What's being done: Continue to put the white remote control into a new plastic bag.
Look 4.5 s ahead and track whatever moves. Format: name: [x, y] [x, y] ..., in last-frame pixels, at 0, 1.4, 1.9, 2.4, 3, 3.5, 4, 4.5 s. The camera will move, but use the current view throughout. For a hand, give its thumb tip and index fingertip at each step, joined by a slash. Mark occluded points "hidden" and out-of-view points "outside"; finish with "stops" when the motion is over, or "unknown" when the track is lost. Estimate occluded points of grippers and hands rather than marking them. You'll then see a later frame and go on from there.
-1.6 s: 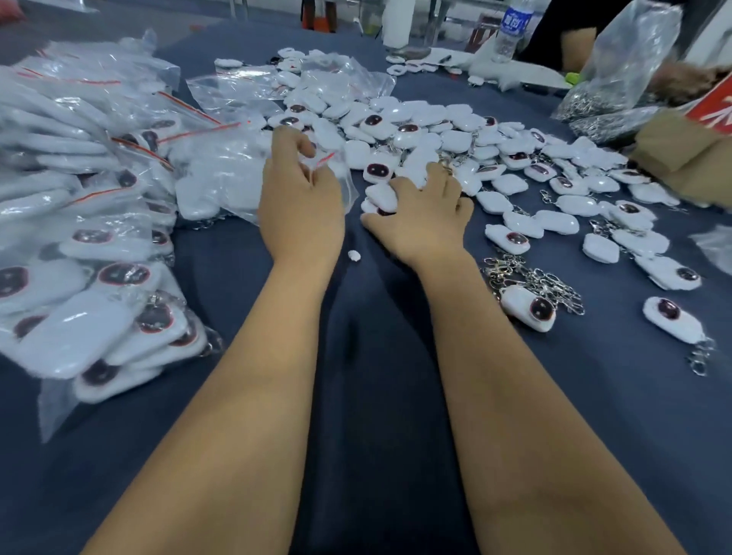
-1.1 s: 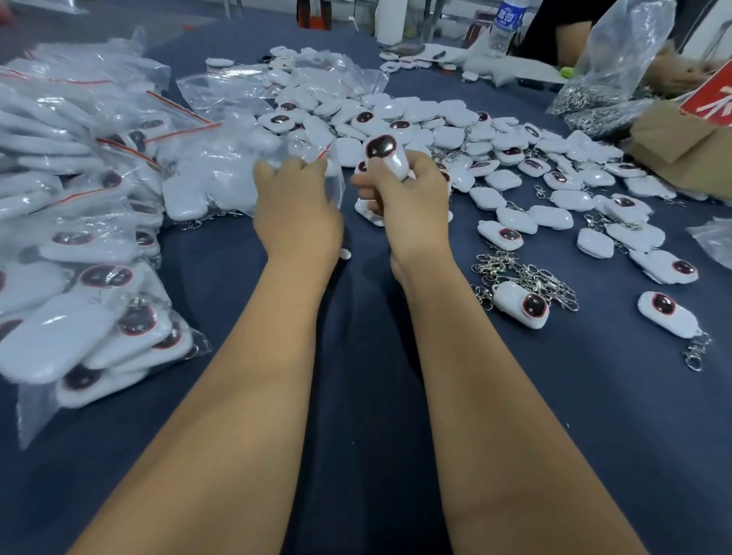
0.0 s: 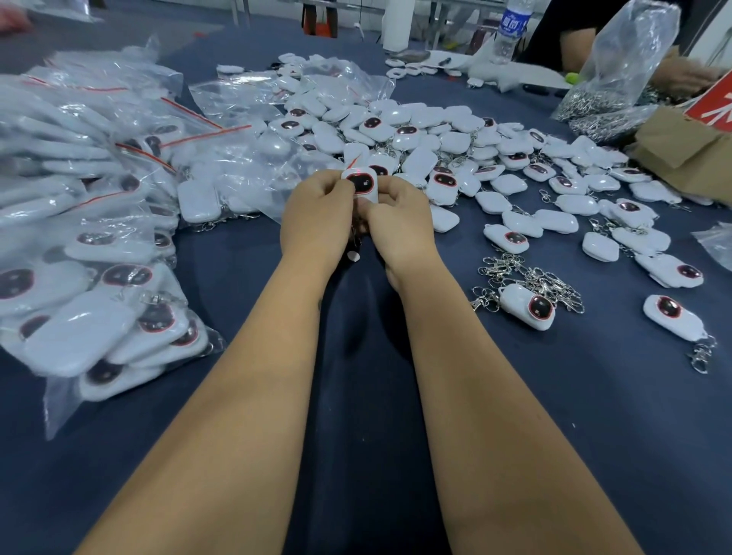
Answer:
clear zip bag with red strip: [300, 181] [306, 169] [302, 167] [316, 176] [333, 182] [292, 181] [301, 178] [308, 182]
white keychain remote control: [361, 187] [371, 195] [371, 198] [388, 172] hidden hidden hidden hidden
white remote control: hidden hidden hidden hidden hidden [394, 208] [389, 212] [397, 189]
left hand: [345, 184]/[364, 188] [365, 189]/[372, 204] [351, 183]/[365, 204] [340, 188]/[348, 194] [325, 172]/[338, 174] [342, 175]/[335, 163] [323, 188]/[323, 160] [337, 204]/[361, 191]
right hand: [354, 207]/[352, 189] [379, 194]/[369, 189] [371, 196]/[372, 193] [382, 190]/[398, 179] [403, 184]/[390, 164] [398, 219]/[394, 201] [385, 213]/[396, 202] [386, 209]/[399, 176]

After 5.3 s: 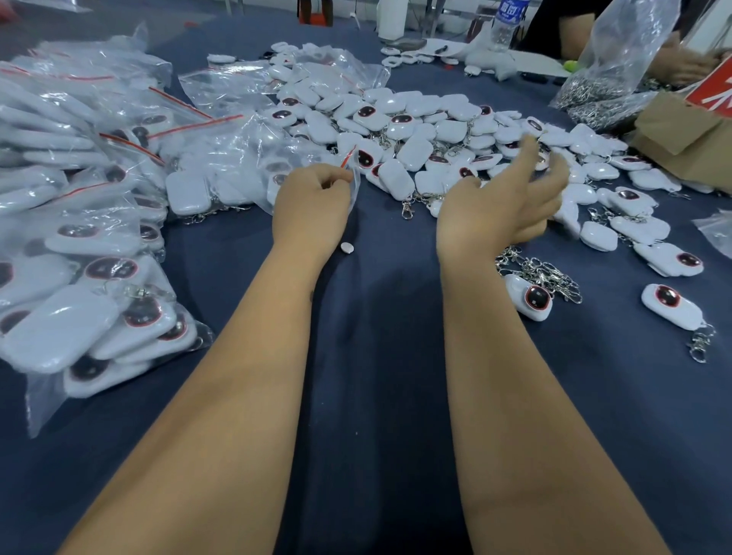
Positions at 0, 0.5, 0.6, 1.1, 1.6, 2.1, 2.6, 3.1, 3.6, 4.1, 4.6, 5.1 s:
clear zip bag with red strip: [300, 169] [299, 167] [299, 168] [300, 167] [300, 168] [299, 165] [300, 165] [299, 163] [298, 166] [302, 164] [319, 173] [314, 176]
white remote control: [528, 234] [617, 269] stops
white keychain remote control: [396, 180] [384, 200] [390, 185] [373, 177] [365, 185] [367, 185] [369, 189] [369, 190] [367, 188] [382, 169] [365, 168] hidden
left hand: [337, 186]/[361, 173] [337, 186]/[362, 173] [337, 188]/[363, 175] [347, 182]/[346, 205] [344, 179]/[354, 201] [365, 179]/[364, 202] [362, 181]/[359, 197] [364, 177]/[361, 197] [361, 175]/[367, 191] [349, 182]/[357, 165] [327, 165]/[337, 160] [357, 183]/[360, 168]
right hand: [483, 191]/[526, 139] [380, 200]/[391, 180] [388, 183]/[390, 179] [375, 188]/[378, 173] [369, 204]/[363, 186] [361, 204]/[364, 188] [373, 185]/[365, 181] [371, 185]/[365, 180] [369, 190]/[361, 180] [384, 176]/[390, 169] [364, 180]/[389, 173] [401, 193]/[385, 175]

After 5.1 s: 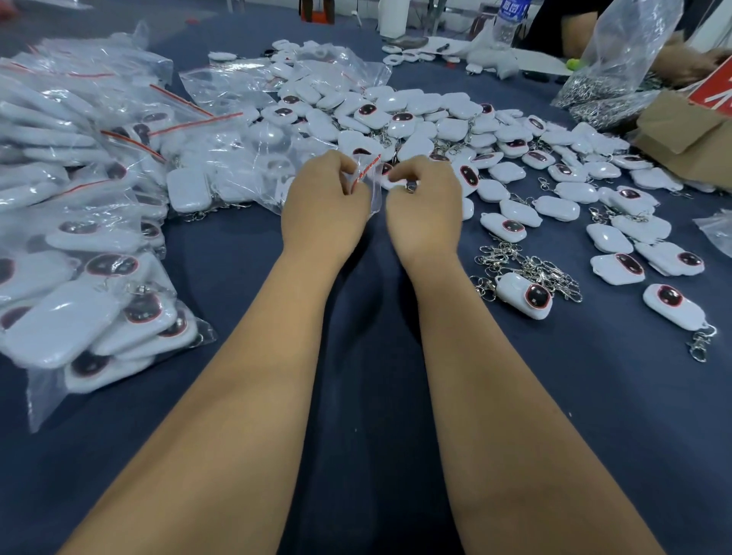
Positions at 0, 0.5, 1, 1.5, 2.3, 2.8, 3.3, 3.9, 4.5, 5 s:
clear zip bag with red strip: [315, 174] [306, 172] [300, 169] [300, 168] [301, 167] [302, 167] [302, 167] [312, 174] [308, 171] [307, 177]
white keychain remote control: hidden [401, 181] [384, 176] [373, 179] [376, 180] [380, 181] [383, 185] [392, 170] hidden hidden
left hand: [357, 181]/[360, 167] [321, 176]/[327, 151] [340, 184]/[369, 169] [357, 178]/[364, 192] [371, 184]/[370, 201] [369, 188]/[374, 198] [362, 179]/[367, 193] [333, 173]/[342, 168] [360, 184]/[364, 173] [297, 201]/[316, 178]
right hand: [401, 192]/[386, 173] [416, 184]/[410, 191] [382, 185]/[395, 170] [375, 189]/[383, 169] [382, 181]/[382, 174] [382, 181]/[385, 173] [383, 179]/[382, 176] [388, 168]/[390, 162] [375, 209]/[346, 195] [411, 208]/[419, 165]

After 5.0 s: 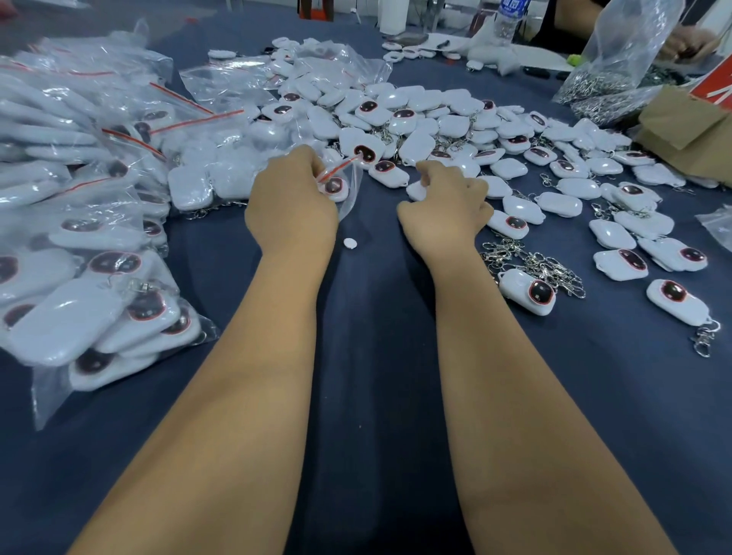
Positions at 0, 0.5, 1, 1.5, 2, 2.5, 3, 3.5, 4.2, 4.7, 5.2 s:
white keychain remote control: [462, 177] [411, 166] [382, 165] [372, 176] [373, 179] [375, 181] [369, 186] [392, 160] hidden hidden hidden
white keychain remote control: hidden hidden [464, 196] [464, 196] [464, 196] [464, 196] [464, 196] [464, 196] [464, 196] [436, 193] [409, 189]
left hand: [299, 198]/[318, 174] [331, 176]/[336, 156] [342, 173]/[359, 189] [353, 172]/[359, 191] [356, 177]/[367, 193] [360, 180]/[367, 196] [359, 174]/[376, 182] [341, 168]/[329, 138] [340, 163]/[346, 146] [318, 192]/[332, 171] [330, 194]/[360, 188]
right hand: [413, 205]/[420, 162] [421, 158]/[419, 185] [376, 187]/[378, 182] [372, 196]/[372, 194] [375, 170]/[372, 180] [372, 169]/[373, 180] [368, 181]/[356, 184] [398, 166]/[399, 160] [361, 209]/[336, 211] [425, 209]/[433, 194] [405, 190]/[414, 186]

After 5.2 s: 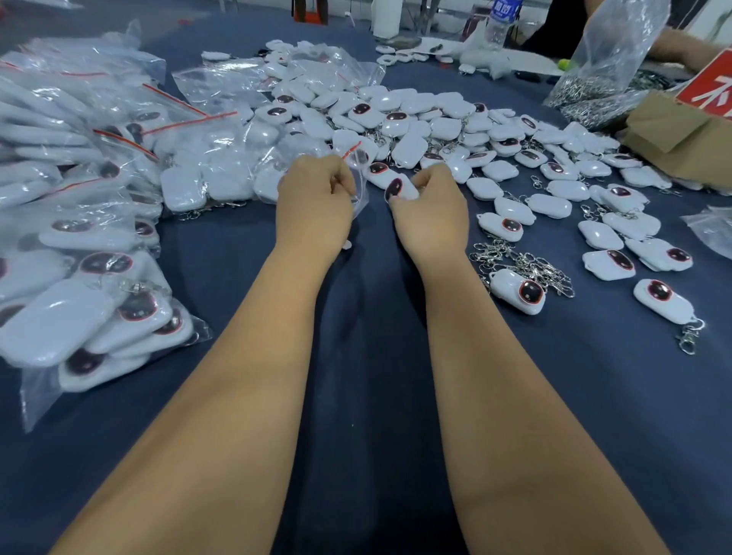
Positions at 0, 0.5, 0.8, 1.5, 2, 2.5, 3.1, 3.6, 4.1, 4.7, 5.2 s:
clear zip bag with red strip: [304, 167] [297, 164] [298, 163] [297, 163] [299, 162] [298, 160] [310, 168] [304, 164] [279, 142] [311, 189] [293, 155]
white keychain remote control: [401, 190] [374, 178] [373, 179] [371, 185] [370, 184] [363, 184] [380, 148] hidden hidden hidden hidden
white remote control: [381, 174] [381, 174] [381, 174] [381, 174] [381, 174] [381, 174] [381, 174] [381, 174] [381, 174] [393, 183] [483, 197]
left hand: [324, 195]/[353, 190] [355, 176]/[358, 192] [359, 176]/[364, 191] [358, 177]/[368, 190] [356, 177]/[369, 186] [356, 177]/[356, 190] [329, 169]/[318, 136] [342, 147]/[348, 141] [217, 110]/[228, 104] [320, 174]/[338, 166] [296, 166]/[284, 109]
right hand: [398, 192]/[407, 188] [369, 196]/[372, 173] [371, 200]/[369, 176] [379, 188]/[370, 169] [376, 185]/[366, 168] [372, 189]/[360, 171] [381, 162]/[389, 149] [352, 196]/[326, 190] [411, 186]/[415, 157] [385, 196]/[387, 183] [492, 168]/[549, 133]

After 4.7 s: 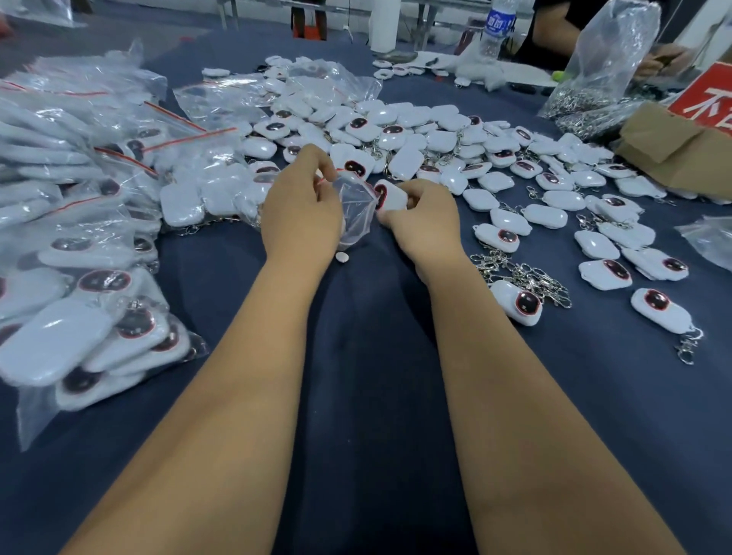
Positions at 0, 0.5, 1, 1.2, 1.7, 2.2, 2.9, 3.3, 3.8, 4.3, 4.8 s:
clear zip bag with red strip: [309, 204] [291, 171] [123, 144] [195, 199] [282, 197] [279, 204] [273, 204] [273, 204] [274, 205] [273, 205] [287, 200]
white remote control: [390, 197] [481, 210] [569, 223] stops
white keychain remote control: hidden hidden hidden hidden [400, 187] [360, 180] [359, 189] [358, 190] [359, 197] [359, 197] [395, 166]
left hand: [317, 189]/[335, 181] [294, 182]/[282, 127] [238, 138]/[230, 105] [278, 183]/[283, 175] [347, 174]/[367, 151] [351, 175]/[357, 192] [345, 173]/[342, 210] [352, 181]/[352, 207] [352, 187]/[364, 200] [353, 183]/[369, 190] [340, 174]/[339, 148]
right hand: [382, 210]/[384, 196] [487, 182]/[543, 147] [354, 147]/[383, 107] [355, 174]/[361, 149] [411, 184]/[407, 147] [364, 199]/[357, 174] [356, 203]/[361, 193] [355, 203]/[360, 192] [363, 199]/[353, 182] [363, 201]/[351, 181] [399, 171]/[402, 165]

